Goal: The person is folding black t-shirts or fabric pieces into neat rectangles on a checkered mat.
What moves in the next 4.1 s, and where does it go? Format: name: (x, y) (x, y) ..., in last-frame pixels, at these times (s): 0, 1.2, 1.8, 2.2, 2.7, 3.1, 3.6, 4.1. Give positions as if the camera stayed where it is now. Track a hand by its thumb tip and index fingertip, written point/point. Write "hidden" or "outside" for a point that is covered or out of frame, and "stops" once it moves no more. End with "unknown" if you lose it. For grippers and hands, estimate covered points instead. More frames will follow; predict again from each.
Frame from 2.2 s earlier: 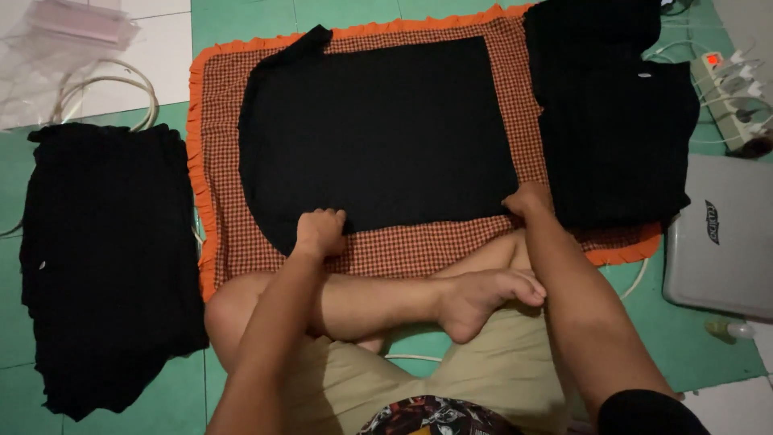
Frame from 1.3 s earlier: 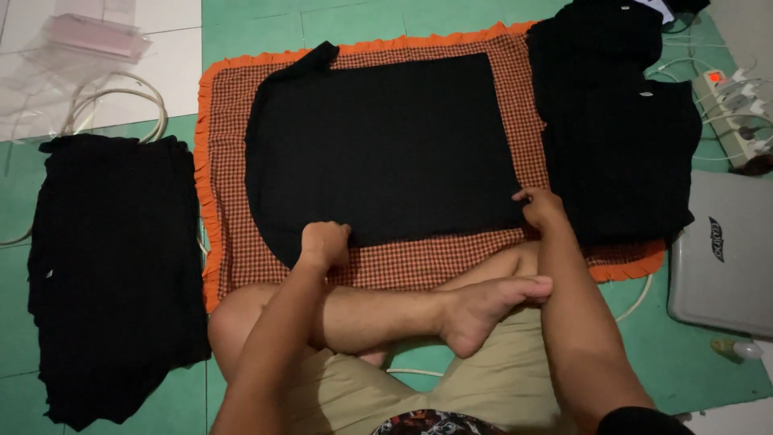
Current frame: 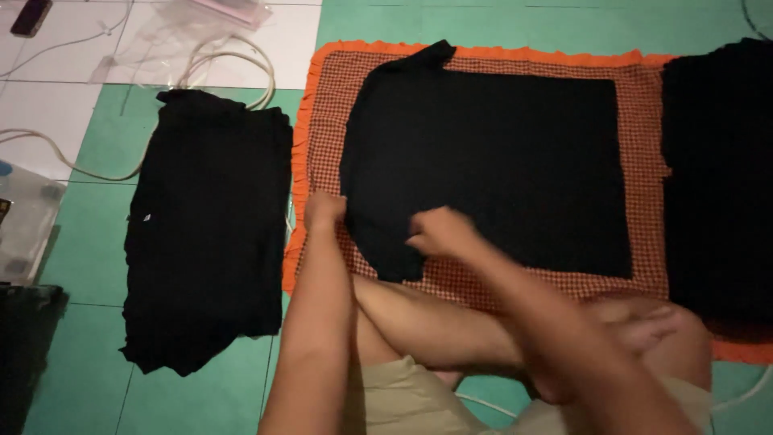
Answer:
left hand: (343, 201)/(334, 207) (342, 189)/(333, 193) (341, 192)/(331, 196) (335, 189)/(331, 192) (334, 187)/(322, 185) (363, 181)/(353, 173) (415, 269)/(406, 263) (413, 276)/(412, 264)
right hand: (414, 243)/(420, 236) (369, 205)/(374, 206) (361, 139)/(353, 142) (342, 129)/(338, 121) (371, 130)/(359, 121) (529, 205)/(527, 192) (586, 271)/(596, 270) (588, 289)/(596, 275)

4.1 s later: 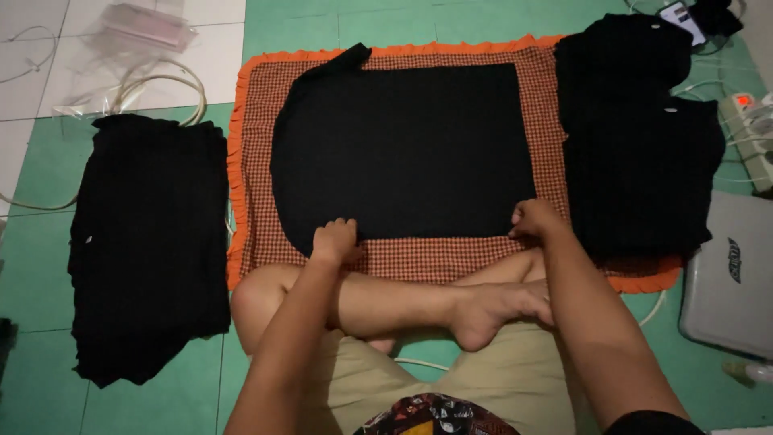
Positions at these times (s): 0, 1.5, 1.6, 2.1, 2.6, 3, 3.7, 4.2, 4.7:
left hand: (348, 239)/(348, 230) (356, 239)/(355, 230) (354, 241)/(354, 230) (352, 232)/(353, 219) (347, 227)/(347, 222) (344, 227)/(347, 217) (344, 220)/(341, 216) (341, 200)/(335, 200) (355, 239)/(336, 202)
right hand: (511, 238)/(517, 225) (524, 230)/(526, 231) (518, 233)/(523, 232) (489, 248)/(494, 232) (500, 234)/(504, 218) (513, 223)/(511, 215) (520, 217)/(519, 215) stops

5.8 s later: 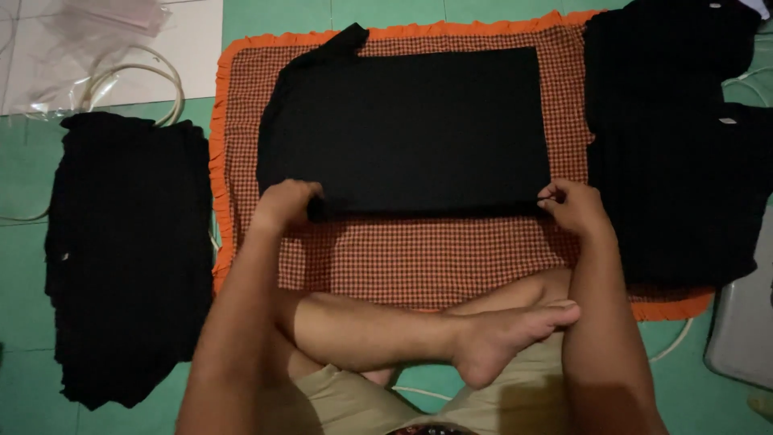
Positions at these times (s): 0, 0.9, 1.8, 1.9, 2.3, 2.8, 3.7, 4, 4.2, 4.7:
black t-shirt: (403, 137) (408, 126) (411, 125) (411, 124) (410, 124) (412, 121) (405, 127) (400, 125) stops
left hand: (299, 213)/(317, 194) (306, 173)/(322, 156) (313, 155)/(322, 142) (314, 147)/(320, 134) (381, 153)/(381, 138) (378, 142)/(371, 138) (281, 193)/(269, 170) (281, 192)/(272, 176) (279, 191)/(271, 180) (271, 184)/(266, 183)
right hand: (546, 204)/(545, 197) (541, 155)/(538, 149) (543, 146)/(526, 143) (541, 148)/(527, 143) (544, 148)/(537, 143) (554, 141)/(540, 136) (477, 165)/(476, 148) (361, 163)/(343, 135) (324, 166)/(301, 147) (323, 110)/(318, 105)

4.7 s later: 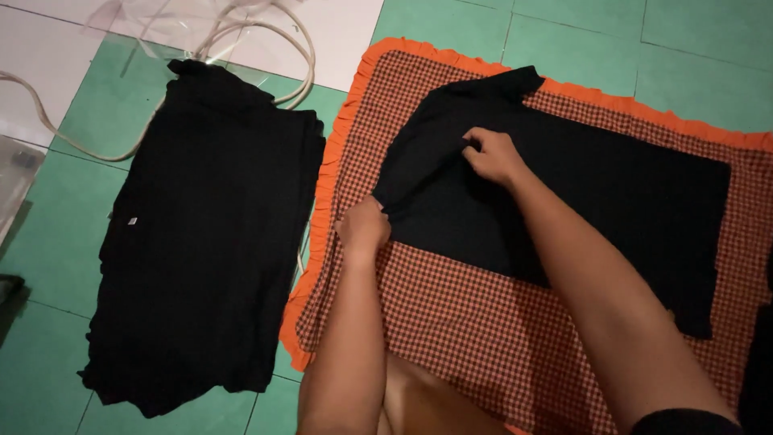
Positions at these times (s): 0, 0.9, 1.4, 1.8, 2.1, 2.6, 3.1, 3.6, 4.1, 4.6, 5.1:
left hand: (382, 217)/(373, 211) (374, 212)/(364, 217) (375, 210)/(362, 220) (404, 208)/(391, 192) (405, 221)/(397, 203) (378, 215)/(376, 209) (376, 215)/(374, 212) (408, 226)/(399, 211) (372, 220)/(375, 211) (373, 222)/(370, 226) (427, 222)/(423, 192)
right hand: (465, 152)/(459, 143) (470, 133)/(477, 129) (470, 146)/(473, 109) (501, 161)/(471, 137) (512, 162)/(479, 131) (472, 129)/(472, 114) (485, 109)/(491, 100) (509, 170)/(519, 157) (482, 155)/(483, 131) (448, 154)/(451, 125) (436, 195)/(448, 155)

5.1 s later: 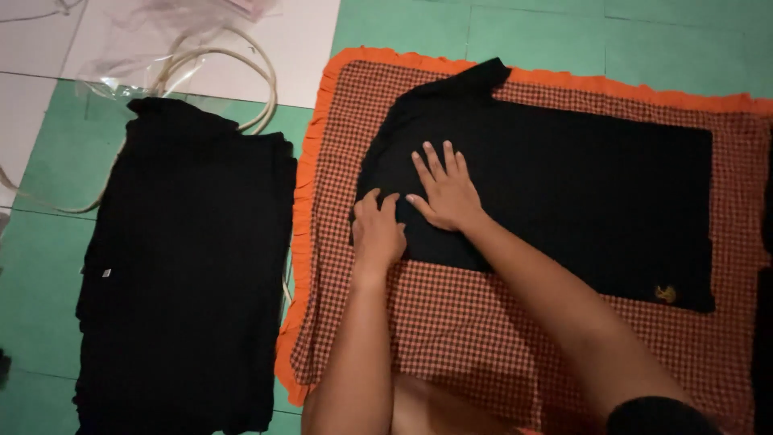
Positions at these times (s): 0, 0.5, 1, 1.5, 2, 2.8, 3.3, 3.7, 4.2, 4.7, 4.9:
left hand: (401, 227)/(394, 197) (401, 235)/(390, 194) (425, 226)/(421, 199) (499, 260)/(494, 222) (503, 271)/(495, 227) (606, 291)/(602, 244) (613, 293)/(609, 243) (609, 297)/(607, 244) (657, 307)/(650, 253) (600, 281)/(600, 254) (582, 289)/(579, 242)
right hand: (409, 198)/(416, 155) (414, 184)/(426, 142) (614, 233)/(615, 209) (642, 290)/(654, 254) (640, 290)/(667, 249) (629, 290)/(654, 245) (659, 286)/(674, 253) (690, 278)/(696, 253) (697, 294)/(688, 252) (640, 283)/(649, 249) (625, 289)/(642, 247)

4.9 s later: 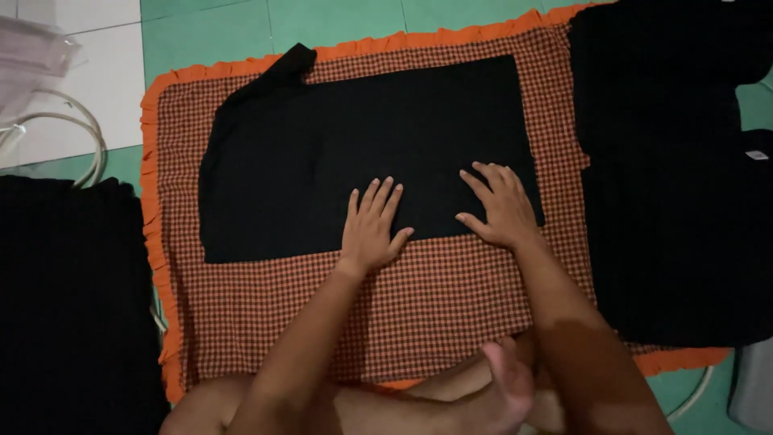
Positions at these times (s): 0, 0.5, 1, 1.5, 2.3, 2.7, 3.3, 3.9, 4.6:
left hand: (413, 230)/(400, 187) (354, 232)/(350, 199) (359, 239)/(344, 196) (381, 236)/(371, 198) (480, 210)/(477, 185) (470, 173)/(475, 157) (470, 162)/(473, 152) (501, 212)/(492, 167) (423, 211)/(422, 177)
right hand: (458, 216)/(463, 173) (455, 216)/(460, 175) (452, 218)/(457, 176) (492, 199)/(489, 176) (533, 166)/(539, 148) (533, 168)/(535, 160) (531, 167)/(522, 155) (532, 198)/(526, 163) (494, 222)/(484, 166)

